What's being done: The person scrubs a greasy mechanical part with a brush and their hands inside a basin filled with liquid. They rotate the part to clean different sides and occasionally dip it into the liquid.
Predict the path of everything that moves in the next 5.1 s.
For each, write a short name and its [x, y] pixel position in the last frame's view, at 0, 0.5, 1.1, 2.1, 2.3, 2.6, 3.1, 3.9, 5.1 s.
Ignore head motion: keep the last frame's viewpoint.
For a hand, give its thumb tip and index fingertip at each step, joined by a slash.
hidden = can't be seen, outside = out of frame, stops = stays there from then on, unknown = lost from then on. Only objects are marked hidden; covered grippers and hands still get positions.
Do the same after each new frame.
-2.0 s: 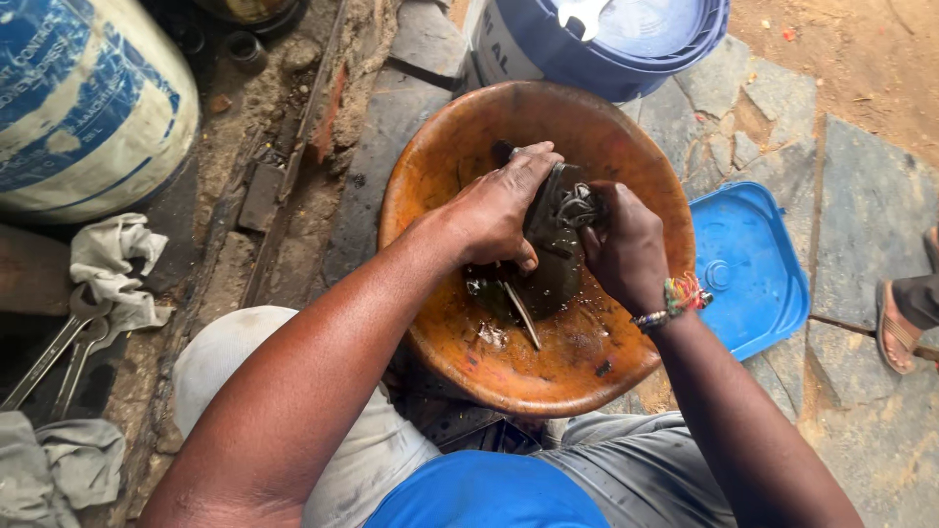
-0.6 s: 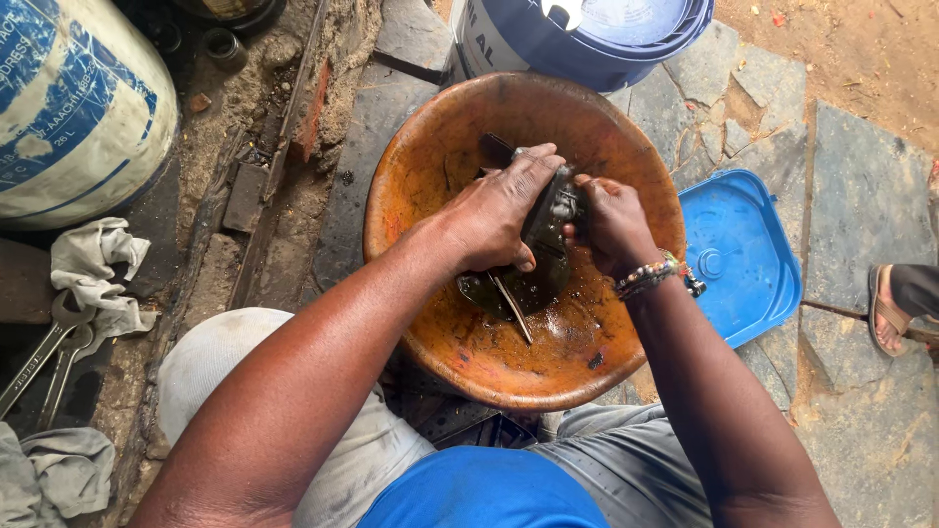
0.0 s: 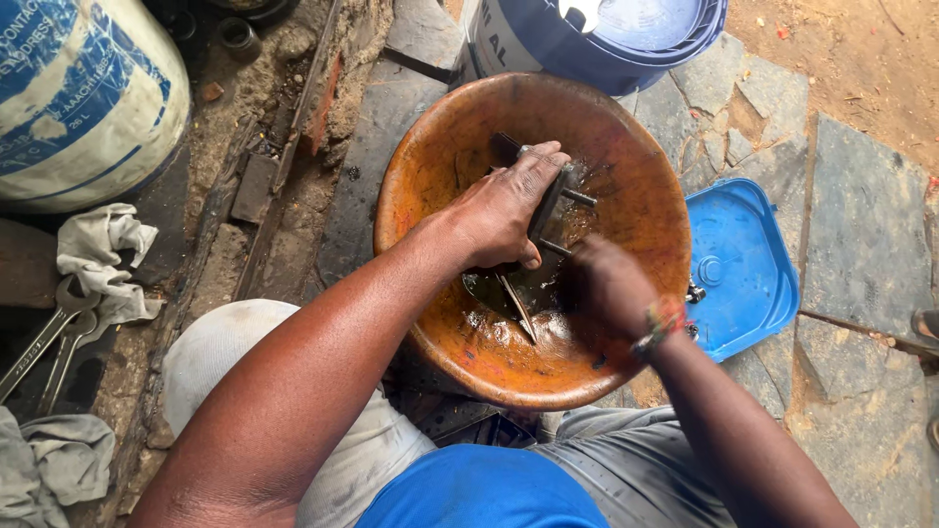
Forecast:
small dark scrubbing pad: [577, 193] [579, 188] [574, 193] [543, 243] [549, 244] [571, 234] [585, 264] [555, 245] [558, 246]
left hand: [536, 263]/[565, 149] [531, 266]/[567, 157] [528, 269]/[575, 160] [528, 264]/[565, 152] [529, 266]/[570, 157] [528, 270]/[579, 162] [534, 269]/[562, 152] [537, 275]/[574, 163] [535, 279]/[573, 164]
right hand: [588, 261]/[578, 253] [581, 219]/[576, 188] [577, 205]/[585, 205] [545, 265]/[548, 239] [551, 250]/[556, 249] [569, 238]/[569, 234] [584, 266]/[583, 259] [547, 243]/[548, 251] [560, 249]/[549, 251]

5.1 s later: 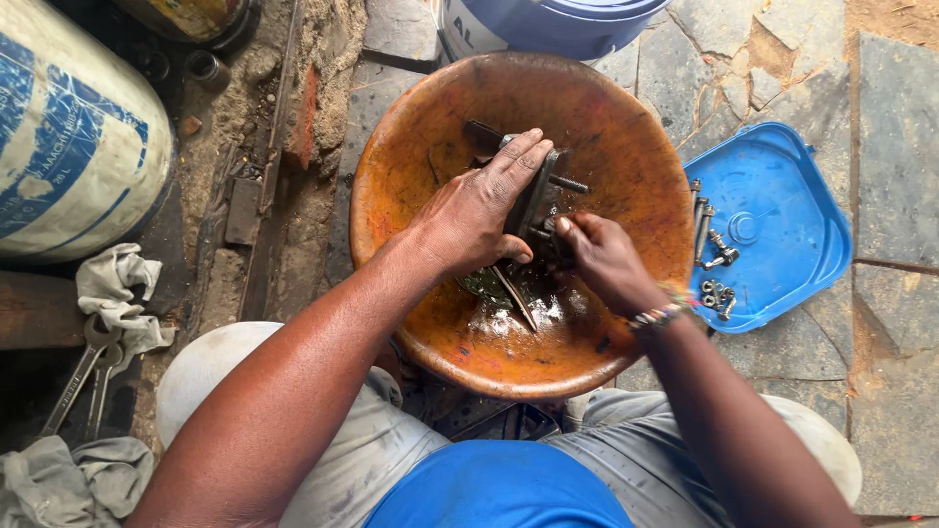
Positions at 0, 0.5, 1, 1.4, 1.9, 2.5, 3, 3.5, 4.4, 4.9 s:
small dark scrubbing pad: [555, 227] [544, 237] [584, 221] [553, 214] [569, 214] [587, 213] [549, 232] [546, 226] [543, 233] [596, 209]
right hand: [555, 230]/[547, 234] [543, 247]/[545, 243] [579, 229]/[569, 204] [548, 242]/[548, 230] [561, 264]/[561, 237] [588, 230]/[585, 206] [548, 243]/[552, 231] [544, 237]/[557, 226] [542, 240]/[553, 234] [593, 210]/[587, 212]

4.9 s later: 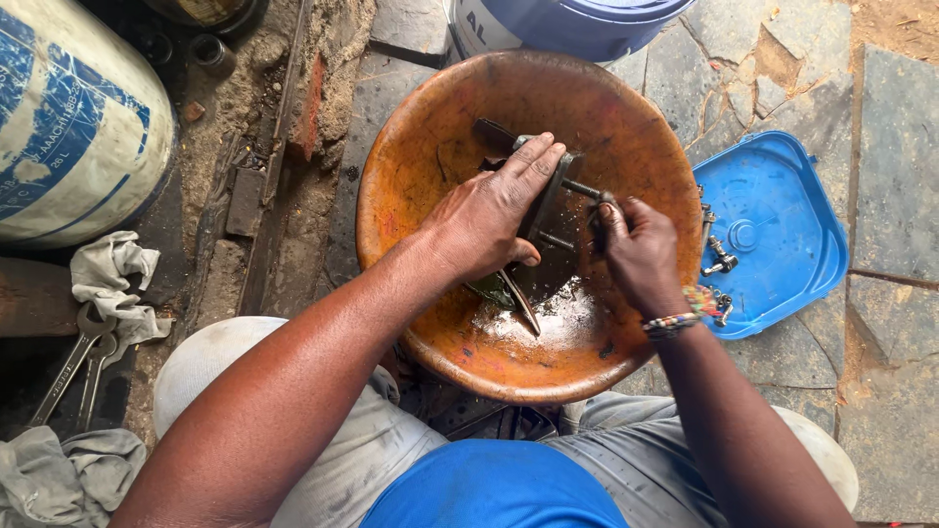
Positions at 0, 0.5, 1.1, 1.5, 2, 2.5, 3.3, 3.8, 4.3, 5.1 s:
small dark scrubbing pad: [603, 210] [550, 245] [591, 241] [591, 239] [569, 221] [581, 211] hidden hidden [580, 217] [557, 167]
left hand: [535, 264]/[558, 142] [533, 266]/[559, 146] [569, 224]/[546, 118] [576, 184]/[538, 169] [523, 137]/[530, 145] [541, 260]/[531, 135] [531, 256]/[552, 107] [542, 239]/[545, 106] [541, 268]/[548, 129] [541, 265]/[549, 123]
right hand: [600, 211]/[593, 212] [559, 240]/[555, 240] [587, 226]/[578, 215] [592, 228]/[584, 210] [571, 205]/[562, 196] [578, 210]/[571, 196] [566, 264]/[539, 250] [534, 304]/[515, 290] [598, 239]/[592, 212] [573, 185]/[575, 176]

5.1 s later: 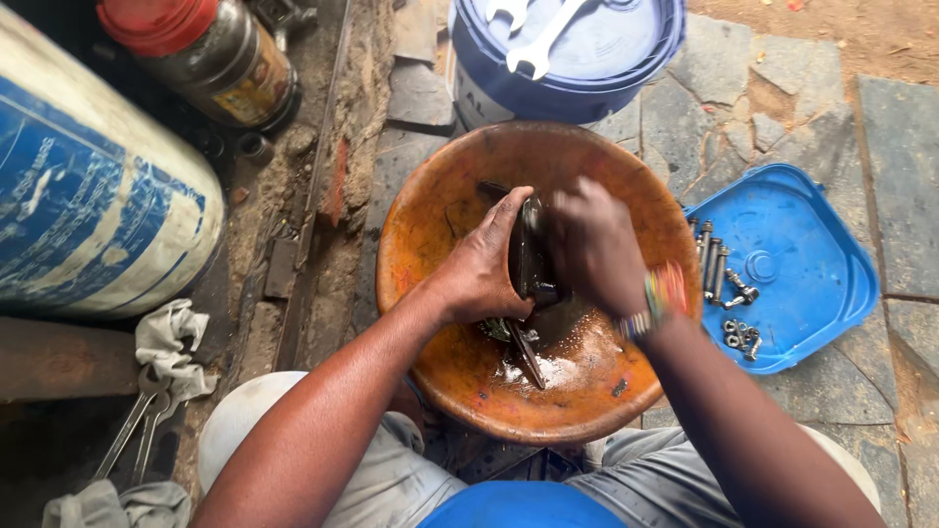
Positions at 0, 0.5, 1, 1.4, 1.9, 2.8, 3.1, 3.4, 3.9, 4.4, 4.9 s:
greasy metal engine mount with studs: [534, 252] [534, 254] [542, 250] [539, 247] [544, 246] [542, 245] [535, 245] [537, 229] [543, 251] stops
small dark scrubbing pad: [536, 214] [546, 232] [546, 264] [532, 256] [531, 271] [534, 244] [553, 208] [541, 230] [548, 207] [545, 215] [548, 223]
left hand: [532, 303]/[525, 177] [529, 311]/[527, 182] [531, 312]/[529, 185] [530, 313]/[527, 183] [530, 306]/[530, 177] [534, 299]/[529, 184] [533, 297]/[537, 174] [535, 289]/[545, 169] [536, 302]/[534, 181] stops
right hand: [552, 229]/[551, 220] [547, 255]/[544, 243] [557, 285]/[536, 270] [551, 273]/[542, 255] [544, 283]/[542, 266] [543, 286]/[534, 251] [551, 230]/[552, 210] [550, 265]/[547, 237] [571, 239]/[562, 219] [556, 236]/[551, 226] [556, 241]/[551, 225]

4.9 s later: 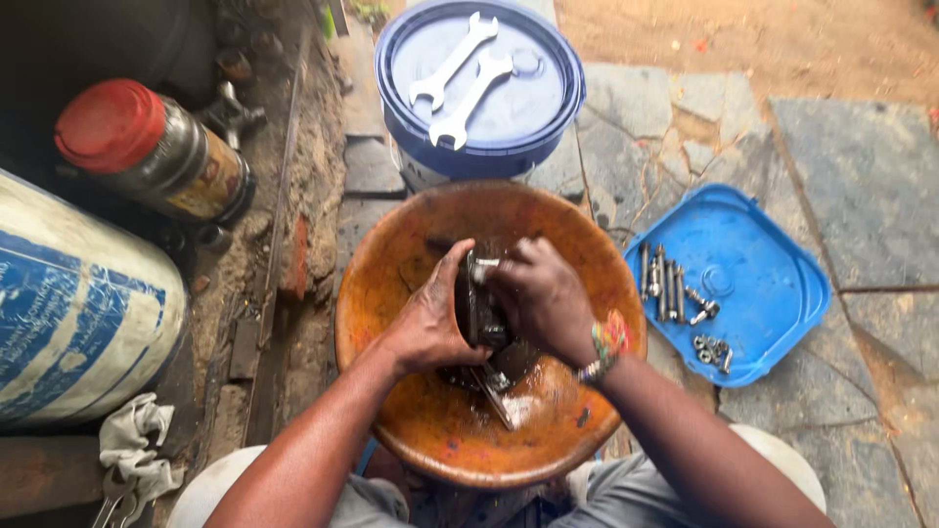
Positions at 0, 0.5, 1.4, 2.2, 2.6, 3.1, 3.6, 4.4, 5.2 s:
greasy metal engine mount with studs: [483, 301] [473, 288] [470, 276] [478, 269] [476, 270] [472, 276] [468, 282] [469, 273] [472, 282]
small dark scrubbing pad: [484, 271] [467, 260] [465, 283] [473, 297] [479, 304] [478, 283] [477, 250] [469, 270] [482, 299]
left hand: [488, 352]/[466, 234] [484, 335]/[465, 236] [471, 326]/[463, 239] [475, 322]/[462, 232] [473, 315]/[459, 228] [468, 317]/[469, 236] stops
right hand: [495, 286]/[486, 273] [496, 295]/[480, 268] [475, 293]/[466, 281] [486, 318]/[484, 305] [478, 310]/[473, 292] [485, 296]/[477, 282] [485, 280]/[486, 271] [485, 293]/[480, 284] [484, 313]/[478, 298]

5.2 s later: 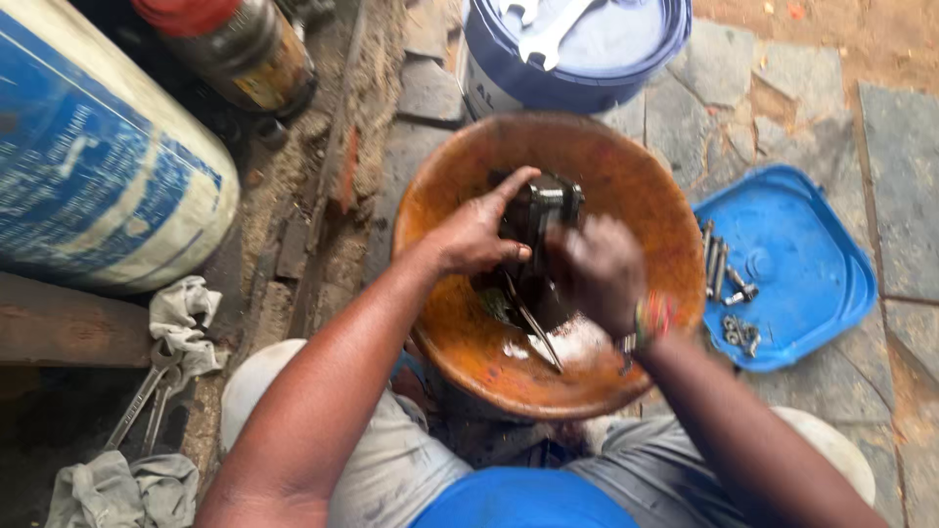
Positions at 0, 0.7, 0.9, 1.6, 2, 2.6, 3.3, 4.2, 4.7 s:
greasy metal engine mount with studs: [541, 217] [544, 210] [542, 204] [540, 222] [543, 228] [538, 229] [550, 213] [553, 201] [553, 205]
small dark scrubbing pad: [553, 235] [543, 240] [541, 237] [549, 217] [553, 171] [553, 173] [552, 247] [557, 148] [554, 153]
left hand: [529, 257]/[538, 167] [534, 250]/[528, 148] [530, 266]/[505, 160] [525, 280]/[511, 222] [532, 280]/[521, 227] [537, 275]/[516, 188] [549, 267]/[544, 218] [546, 252]/[541, 143] [544, 252]/[542, 144]
right hand: [552, 249]/[550, 233] [544, 257]/[541, 237] [551, 262]/[555, 246] [550, 244]/[557, 230] [557, 185]/[560, 172] [559, 219]/[552, 191] [565, 255]/[560, 242] [568, 166]/[561, 163] [568, 163]/[568, 180]

